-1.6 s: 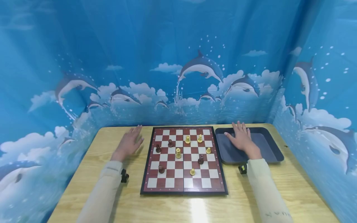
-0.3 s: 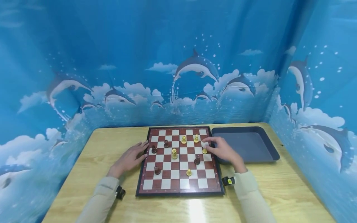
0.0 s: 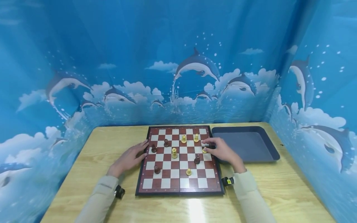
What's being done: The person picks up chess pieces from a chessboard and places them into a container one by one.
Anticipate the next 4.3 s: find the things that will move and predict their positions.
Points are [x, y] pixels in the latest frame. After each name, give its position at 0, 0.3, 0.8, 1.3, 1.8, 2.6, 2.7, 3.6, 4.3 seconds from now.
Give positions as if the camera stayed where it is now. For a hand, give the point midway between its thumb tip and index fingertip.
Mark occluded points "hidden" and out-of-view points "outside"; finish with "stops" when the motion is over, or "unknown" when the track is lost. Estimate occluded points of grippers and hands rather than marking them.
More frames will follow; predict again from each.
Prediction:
small cream chess pawn: [205, 150] [205, 150] [205, 150] [205, 150] [205, 151] [205, 149] [206, 149] [214, 143] [219, 141]
right hand: [203, 146] [203, 147] [203, 148] [203, 149] [204, 150] [205, 148] [205, 147] [213, 142] [219, 141]

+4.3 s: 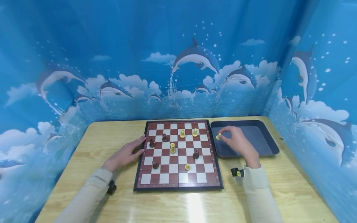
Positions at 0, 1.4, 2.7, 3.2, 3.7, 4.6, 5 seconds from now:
small cream chess pawn: [219, 136] [228, 136] [242, 137] hidden hidden [263, 137] [263, 137]
right hand: [218, 136] [227, 135] [242, 136] [244, 133] [236, 134] [218, 139] [207, 145]

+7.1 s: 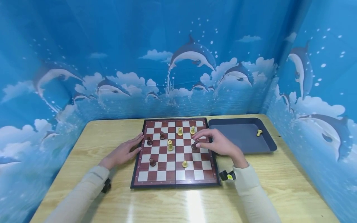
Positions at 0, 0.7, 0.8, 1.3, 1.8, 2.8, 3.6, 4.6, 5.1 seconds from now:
tall dark brown chess piece: [195, 145] [204, 138] [205, 137] [210, 135] [215, 133] [222, 132] [231, 134] [235, 135] [235, 135]
right hand: [195, 143] [204, 136] [205, 135] [211, 131] [215, 129] [221, 130] [230, 131] [234, 132] [235, 132]

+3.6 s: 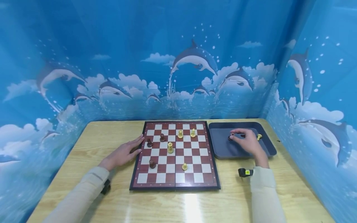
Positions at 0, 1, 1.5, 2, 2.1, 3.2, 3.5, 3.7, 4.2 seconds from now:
right hand: [230, 135] [234, 136] [235, 135] [238, 134] [238, 133] [216, 133] [207, 134] [202, 134] [194, 132]

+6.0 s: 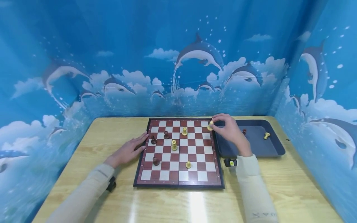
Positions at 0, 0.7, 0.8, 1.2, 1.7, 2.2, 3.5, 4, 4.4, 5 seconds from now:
cream chess bishop: [210, 126] [224, 123] [225, 123] [230, 124] [233, 126] [235, 129] [236, 133] stops
right hand: [210, 125] [225, 122] [226, 122] [230, 123] [234, 125] [236, 127] [234, 123] [224, 127] [211, 135] [193, 153]

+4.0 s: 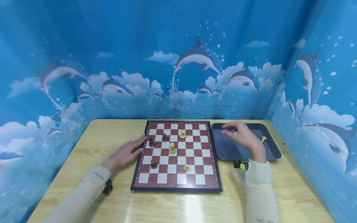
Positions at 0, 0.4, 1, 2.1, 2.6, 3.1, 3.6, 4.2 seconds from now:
small cream chess pawn: [186, 168] [186, 168] [186, 168] [186, 167] [187, 166] [195, 156] [202, 145] [219, 135]
right hand: [222, 130] [209, 138] [192, 155] [185, 168] [187, 166] [196, 157] [202, 145] [220, 134]

